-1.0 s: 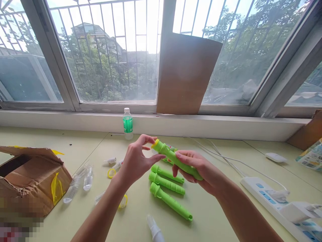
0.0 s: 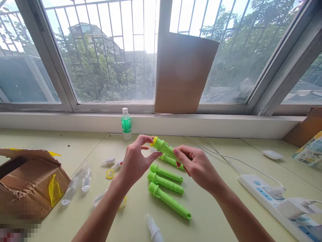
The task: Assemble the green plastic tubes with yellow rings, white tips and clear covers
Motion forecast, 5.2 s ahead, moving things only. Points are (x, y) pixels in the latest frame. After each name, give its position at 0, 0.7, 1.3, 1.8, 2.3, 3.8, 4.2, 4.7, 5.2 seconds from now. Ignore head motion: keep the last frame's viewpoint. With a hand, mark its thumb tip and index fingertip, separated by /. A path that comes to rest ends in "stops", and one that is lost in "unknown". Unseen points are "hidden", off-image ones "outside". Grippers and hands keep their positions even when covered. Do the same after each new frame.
right hand: (174, 150)/(175, 162) (169, 158)/(168, 158) (171, 156)/(172, 163) (171, 154)/(173, 164) (172, 153)/(170, 163) (169, 155)/(167, 163) (171, 153)/(168, 163) (173, 150)/(172, 164) (172, 155)/(169, 161)

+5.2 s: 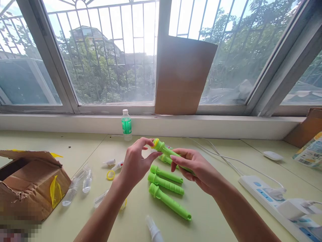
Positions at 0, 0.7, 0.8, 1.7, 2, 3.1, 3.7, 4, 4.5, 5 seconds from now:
green plastic tube: (176, 158) (174, 160) (174, 161) (170, 157) (173, 158) (169, 157) (171, 159) (171, 159) (168, 159) (172, 160)
yellow plastic ring: (156, 143) (155, 145) (153, 145) (154, 146) stops
right hand: (171, 155)/(169, 161) (171, 153)/(167, 162) (171, 153)/(166, 161) (169, 156)/(172, 167) (166, 162)/(167, 160) (168, 158)/(167, 165) (166, 161)/(167, 161) (166, 159)/(165, 161) (168, 157)/(168, 167) (166, 163)/(166, 162)

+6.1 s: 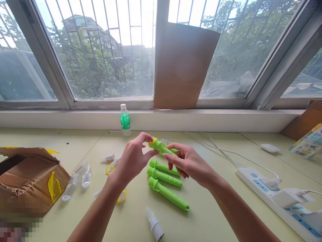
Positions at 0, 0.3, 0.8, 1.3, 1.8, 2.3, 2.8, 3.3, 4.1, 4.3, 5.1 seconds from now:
green plastic tube: (171, 153) (171, 154) (171, 158) (171, 158) (172, 156) (172, 156) (172, 155) (172, 156) (172, 157) stops
right hand: (165, 155)/(164, 156) (165, 154)/(164, 156) (166, 151)/(165, 160) (166, 152)/(165, 158) (166, 153)/(164, 154) (165, 153)/(164, 156) (166, 152)/(166, 155) (166, 152)/(166, 158) (166, 151)/(166, 159) (166, 151)/(167, 164) (166, 150)/(166, 163)

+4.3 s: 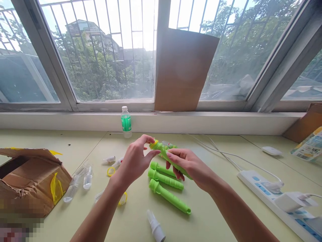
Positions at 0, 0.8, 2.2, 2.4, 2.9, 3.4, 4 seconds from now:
right hand: (167, 153)/(168, 165) (168, 152)/(167, 165) (166, 157)/(165, 161) (165, 157)/(164, 160) (166, 156)/(166, 161) stops

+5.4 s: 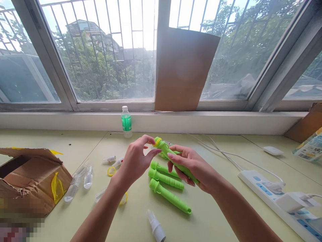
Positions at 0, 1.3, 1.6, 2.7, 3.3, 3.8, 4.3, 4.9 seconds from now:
right hand: (168, 153)/(165, 155) (172, 150)/(163, 155) (172, 150)/(168, 159) (169, 152)/(163, 153) (171, 150)/(169, 157) (172, 149)/(170, 161) (167, 156)/(168, 161) (170, 150)/(167, 164)

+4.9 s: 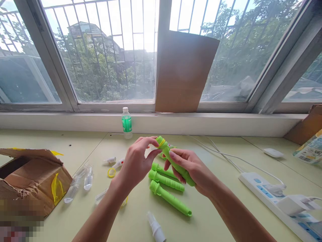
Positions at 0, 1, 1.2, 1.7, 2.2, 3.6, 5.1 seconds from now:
right hand: (170, 152)/(167, 166) (169, 151)/(168, 165) (170, 151)/(169, 166) (169, 154)/(167, 159) (169, 154)/(166, 157) (171, 152)/(168, 164) (169, 155)/(167, 156)

